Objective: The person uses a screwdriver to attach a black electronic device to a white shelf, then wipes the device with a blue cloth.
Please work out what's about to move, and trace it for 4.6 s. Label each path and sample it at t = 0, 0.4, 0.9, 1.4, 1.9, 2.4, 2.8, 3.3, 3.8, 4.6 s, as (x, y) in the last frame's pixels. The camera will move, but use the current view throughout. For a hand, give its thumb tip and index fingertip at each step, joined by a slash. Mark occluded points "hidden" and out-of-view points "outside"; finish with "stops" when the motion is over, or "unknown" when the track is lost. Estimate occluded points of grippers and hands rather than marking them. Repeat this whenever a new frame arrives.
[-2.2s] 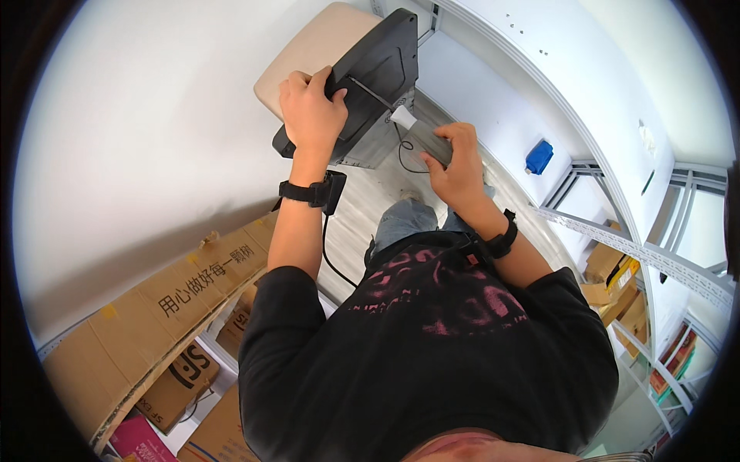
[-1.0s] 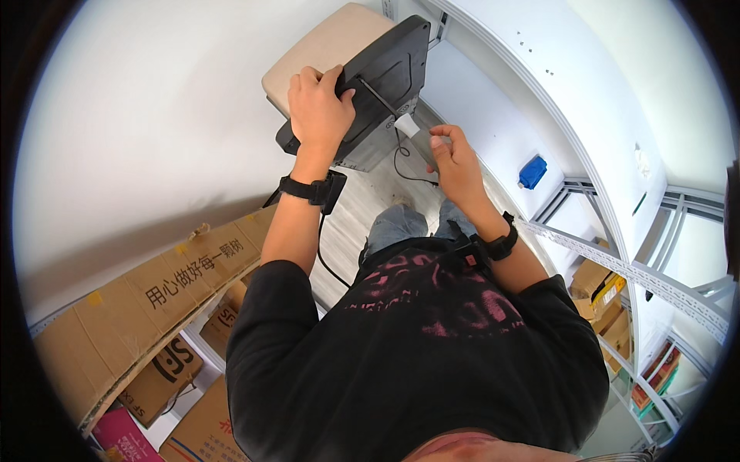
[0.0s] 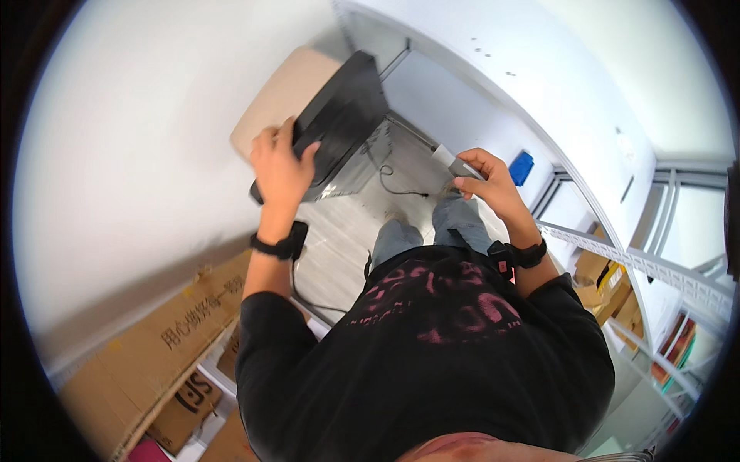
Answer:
gray and white screwdriver: (451, 162) (536, 135) (563, 126) (540, 108) (481, 96) (460, 116) (452, 116) (448, 110) (441, 100) (428, 96)
small metal screw: (508, 73) (508, 73) (500, 76) (468, 79) (427, 86) (377, 98) (370, 99) (368, 99) (368, 68) hidden
left hand: (310, 143)/(293, 119) (439, 102)/(439, 89) (500, 81)/(498, 74) (474, 85)/(474, 84) (392, 177)/(393, 176) (364, 105)/(368, 96) (359, 104)/(363, 97) (358, 103)/(363, 97) (362, 72)/(372, 69) (363, 77)/(357, 59)
right hand: (458, 180)/(456, 163) (540, 156)/(539, 139) (566, 143)/(565, 131) (546, 124)/(541, 110) (497, 114)/(487, 97) (479, 134)/(467, 112) (472, 135)/(462, 112) (468, 126)/(459, 103) (455, 119)/(454, 99) (437, 113)/(440, 98)

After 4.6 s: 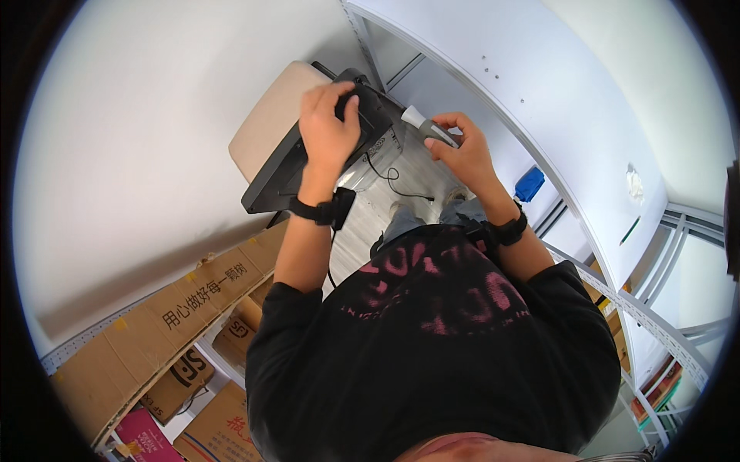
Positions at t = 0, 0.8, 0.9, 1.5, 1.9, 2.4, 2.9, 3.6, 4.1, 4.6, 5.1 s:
right hand: (428, 142)/(434, 124) (440, 137)/(456, 118) (441, 136)/(460, 119) (439, 139)/(464, 120) (441, 140)/(465, 121) (443, 138)/(465, 122) (438, 140)/(463, 123) (441, 137)/(460, 124) (450, 133)/(451, 147) (444, 147)/(457, 145) (442, 150)/(437, 159)

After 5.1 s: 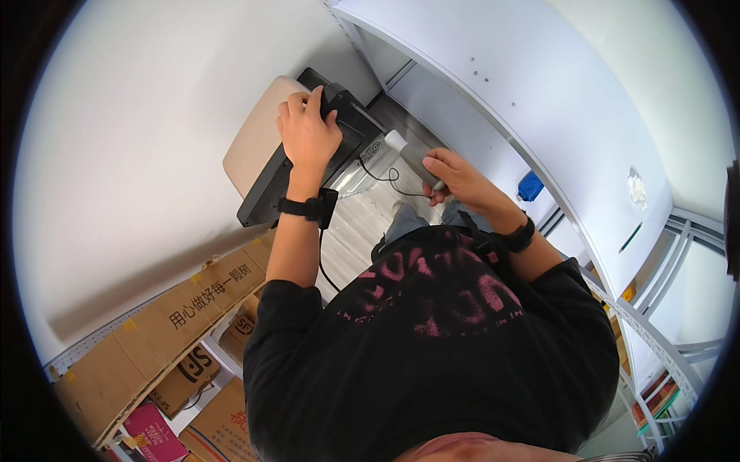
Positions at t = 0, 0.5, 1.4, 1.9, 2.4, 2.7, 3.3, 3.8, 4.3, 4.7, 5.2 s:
gray and white screwdriver: (404, 147) (502, 147) (527, 126) (438, 162) (329, 245) (311, 260) (303, 248) (304, 243) (300, 245) (307, 241) (301, 244)
small metal screw: (487, 79) (487, 79) (457, 83) (346, 165) (274, 232) (267, 228) (254, 210) (242, 218) (245, 223) (250, 218) (245, 226)
left hand: (330, 114)/(321, 88) (427, 103)/(427, 85) (448, 85)/(457, 87) (336, 164)/(346, 160) (272, 226)/(277, 223) (264, 220)/(272, 219) (262, 210)/(267, 202) (266, 205)/(241, 188) (268, 201)/(249, 187) stops
right hand: (426, 161)/(422, 169) (523, 167)/(523, 157) (550, 147)/(545, 131) (470, 168)/(459, 153) (356, 258)/(347, 243) (333, 276)/(326, 262) (317, 268)/(321, 251) (317, 262)/(322, 246) (312, 265)/(319, 248) (320, 260)/(335, 240) (318, 264)/(336, 240)

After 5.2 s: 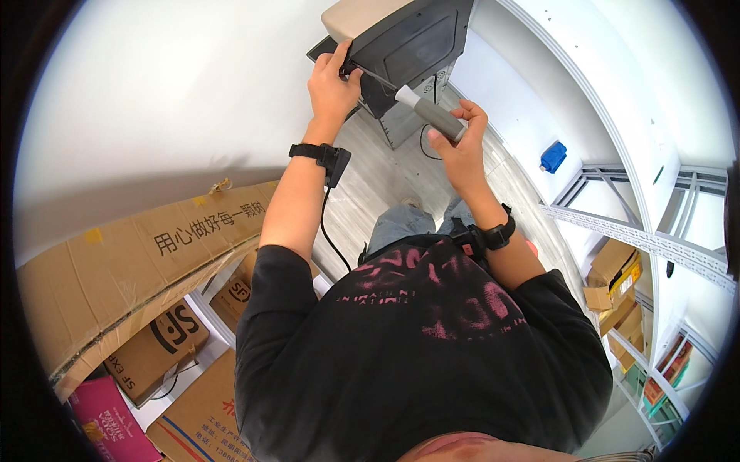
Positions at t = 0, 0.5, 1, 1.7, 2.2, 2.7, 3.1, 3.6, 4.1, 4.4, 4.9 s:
gray and white screwdriver: (415, 102) (415, 100) (414, 102) (414, 105) (402, 112) (521, 129) (569, 130) (583, 115) (564, 79) (537, 65) (496, 54)
small metal screw: (548, 19) (548, 19) (548, 19) (548, 19) (548, 19) (548, 19) (548, 19) (537, 18) (527, 26) (490, 17) (425, 28)
left hand: (359, 72)/(351, 43) (358, 72)/(351, 43) (356, 73)/(350, 43) (355, 72)/(348, 43) (355, 71)/(347, 43) (391, 52)/(388, 27) (520, 36)/(520, 28) (535, 23)/(531, 16) (509, 18)/(515, 23) (467, 14)/(477, 17) (399, 30)/(412, 31)
right hand: (441, 120)/(457, 104) (434, 121)/(457, 101) (435, 120)/(458, 103) (426, 128)/(443, 123) (425, 122)/(430, 155) (534, 149)/(532, 152) (579, 148)/(573, 147) (592, 131)/(588, 129) (577, 97)/(572, 88) (555, 80)/(546, 72) (520, 68)/(512, 54)

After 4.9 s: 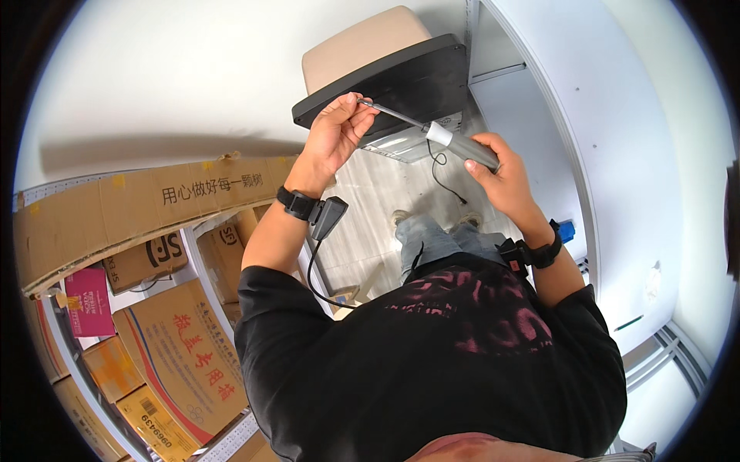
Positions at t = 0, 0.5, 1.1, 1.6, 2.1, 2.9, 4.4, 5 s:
gray and white screwdriver: (447, 139) (492, 158) (487, 152) (487, 141) (484, 137) (480, 134) (488, 133) (475, 136)
small metal screw: (363, 102) (441, 111) (467, 96) (463, 88) hidden hidden hidden hidden
left hand: (349, 94)/(362, 97) (426, 107)/(434, 112) (453, 93)/(458, 95) (451, 87)/(456, 90) (465, 101)/(465, 99) (449, 72)/(445, 65) (452, 73)/(448, 72) unknown
right hand: (469, 162)/(473, 142) (504, 177)/(514, 164) (494, 172)/(498, 166) (493, 161)/(497, 156) (488, 158)/(500, 150) (483, 158)/(498, 152) (490, 152)/(507, 149) (474, 155)/(487, 153)

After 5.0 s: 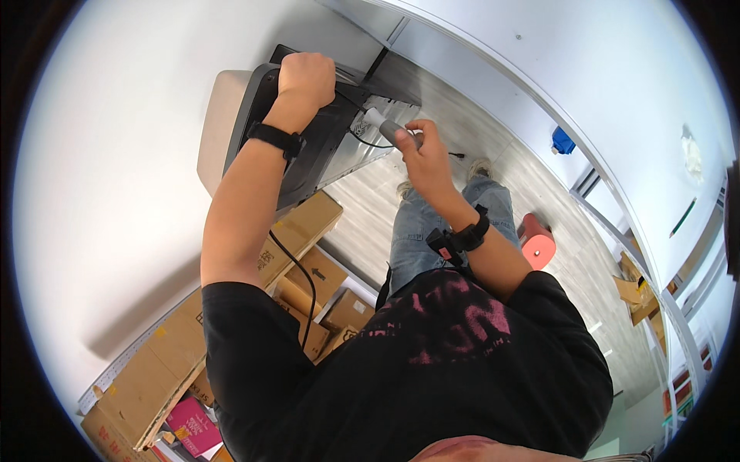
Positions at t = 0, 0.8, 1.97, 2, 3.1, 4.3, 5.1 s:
gray and white screwdriver: (383, 124) (386, 123) (434, 141) (446, 140) (472, 146) (440, 154) (398, 194)
small metal screw: hidden hidden outside outside (410, 106) (387, 141) (350, 165)
right hand: (395, 144)/(408, 130) (395, 135)/(408, 122) (448, 143)/(445, 141) (459, 146)/(457, 143) (483, 166)/(482, 143) (453, 170)/(448, 150) (407, 212)/(403, 191)

